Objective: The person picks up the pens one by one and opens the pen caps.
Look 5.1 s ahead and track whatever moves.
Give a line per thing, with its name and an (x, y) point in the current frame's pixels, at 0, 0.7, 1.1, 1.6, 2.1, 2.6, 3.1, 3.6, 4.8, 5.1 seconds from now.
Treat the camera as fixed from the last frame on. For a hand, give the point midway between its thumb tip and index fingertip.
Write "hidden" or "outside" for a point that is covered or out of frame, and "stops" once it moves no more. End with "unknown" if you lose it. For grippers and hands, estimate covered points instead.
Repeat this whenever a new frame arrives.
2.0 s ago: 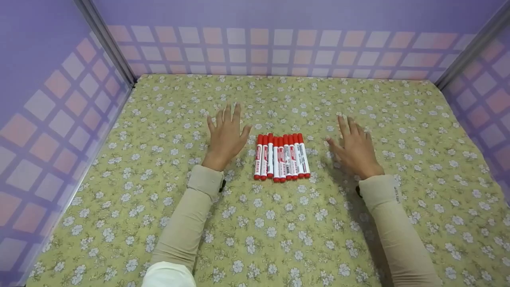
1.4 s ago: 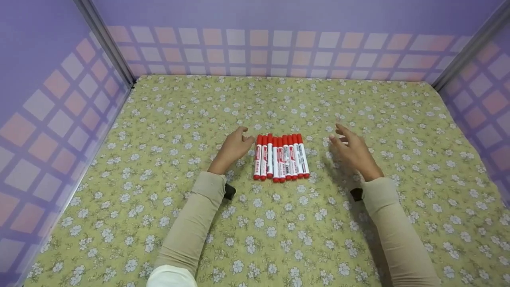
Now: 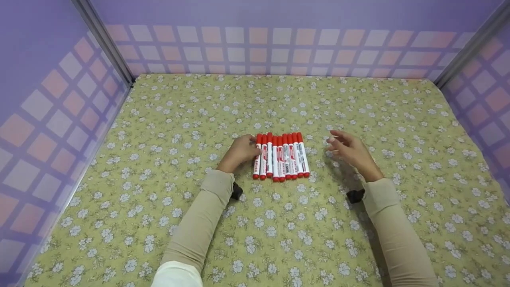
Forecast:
white marker pen with red end: (257, 160) (251, 160) (250, 161) (250, 161) (247, 158) (247, 156) (259, 141) (266, 139) (283, 143) (287, 144)
red pen cap: (259, 139) (259, 139) (258, 139) (258, 139) (259, 137) (263, 135) (268, 136) (277, 137) (297, 142) (300, 144)
left hand: (256, 143) (255, 144) (253, 145) (253, 145) (253, 141) (256, 140) (259, 136) (268, 136) (285, 141) (289, 141)
right hand: (327, 132) (327, 135) (325, 136) (325, 135) (326, 132) (324, 132) (321, 132) (314, 133) (295, 139) (290, 142)

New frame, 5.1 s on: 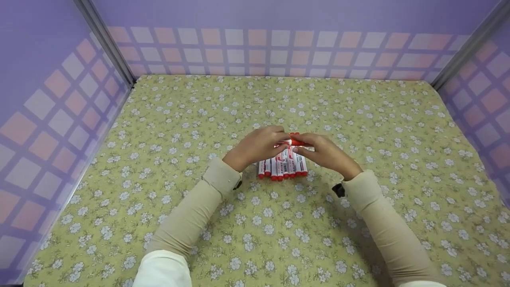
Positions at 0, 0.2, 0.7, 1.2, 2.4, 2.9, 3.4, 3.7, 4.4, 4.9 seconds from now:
white marker pen with red end: (284, 143) (286, 144) (286, 146) (287, 147) (287, 147) (287, 147) (286, 146) (285, 145) (263, 135) (239, 124)
left hand: (287, 141) (287, 142) (287, 143) (286, 147) (286, 146) (284, 146) (286, 146) (283, 146) (263, 136) (239, 126)

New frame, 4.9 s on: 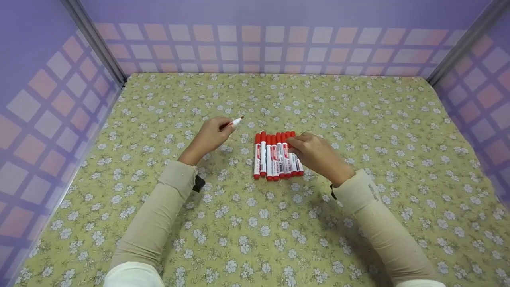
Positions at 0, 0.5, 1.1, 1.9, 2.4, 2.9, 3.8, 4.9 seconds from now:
white marker pen with red end: (233, 124) (212, 120) (189, 125) (165, 145) (162, 149) (162, 149) hidden (162, 149)
left hand: (234, 126) (214, 120) (189, 121) (169, 130) (168, 136) (168, 137) (170, 126) (228, 144)
right hand: (285, 146) (285, 145) (284, 146) (284, 148) (284, 148) (284, 149) (291, 137) (327, 123)

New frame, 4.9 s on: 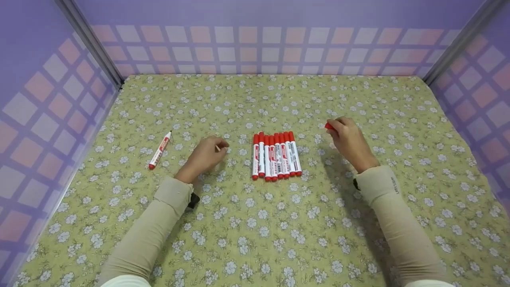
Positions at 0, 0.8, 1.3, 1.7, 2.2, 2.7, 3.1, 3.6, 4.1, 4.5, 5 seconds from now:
red pen cap: (329, 126) (349, 129) (360, 135) (364, 138) (363, 139) stops
left hand: (226, 145) (252, 167) (259, 175) (261, 177) (261, 178) (261, 177) (260, 176) (255, 163) (253, 149) stops
right hand: (324, 123) (344, 128) (353, 135) (357, 137) (358, 138) (359, 136) (361, 133) (362, 131) (352, 131) (341, 134) (328, 138)

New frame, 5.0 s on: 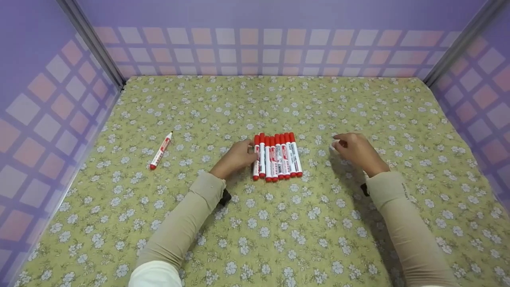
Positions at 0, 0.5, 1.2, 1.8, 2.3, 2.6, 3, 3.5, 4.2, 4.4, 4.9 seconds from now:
white marker pen with red end: (257, 161) (257, 161) (253, 161) (251, 160) (247, 156) (245, 153) (254, 142) (259, 139) (267, 141) (269, 143) (275, 147)
red pen cap: (257, 140) (257, 140) (256, 139) (256, 138) (255, 135) (258, 134) (266, 135) (272, 136) (283, 139) (287, 142) (289, 146)
left hand: (255, 146) (256, 148) (253, 149) (252, 148) (250, 143) (250, 141) (254, 137) (261, 135) (273, 139) (275, 140) (280, 143)
right hand: (329, 139) (320, 143) (317, 145) (317, 145) (313, 145) (311, 144) (307, 142) (299, 139) (288, 140) (285, 141) (281, 145)

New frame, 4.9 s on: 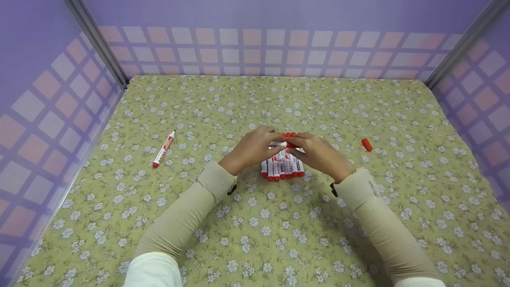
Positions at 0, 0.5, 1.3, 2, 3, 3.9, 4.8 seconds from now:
white marker pen with red end: (279, 144) (281, 147) (283, 149) (282, 150) (284, 149) (272, 144) (241, 131)
left hand: (282, 142) (283, 146) (285, 150) (285, 149) (285, 151) (274, 143) (244, 130)

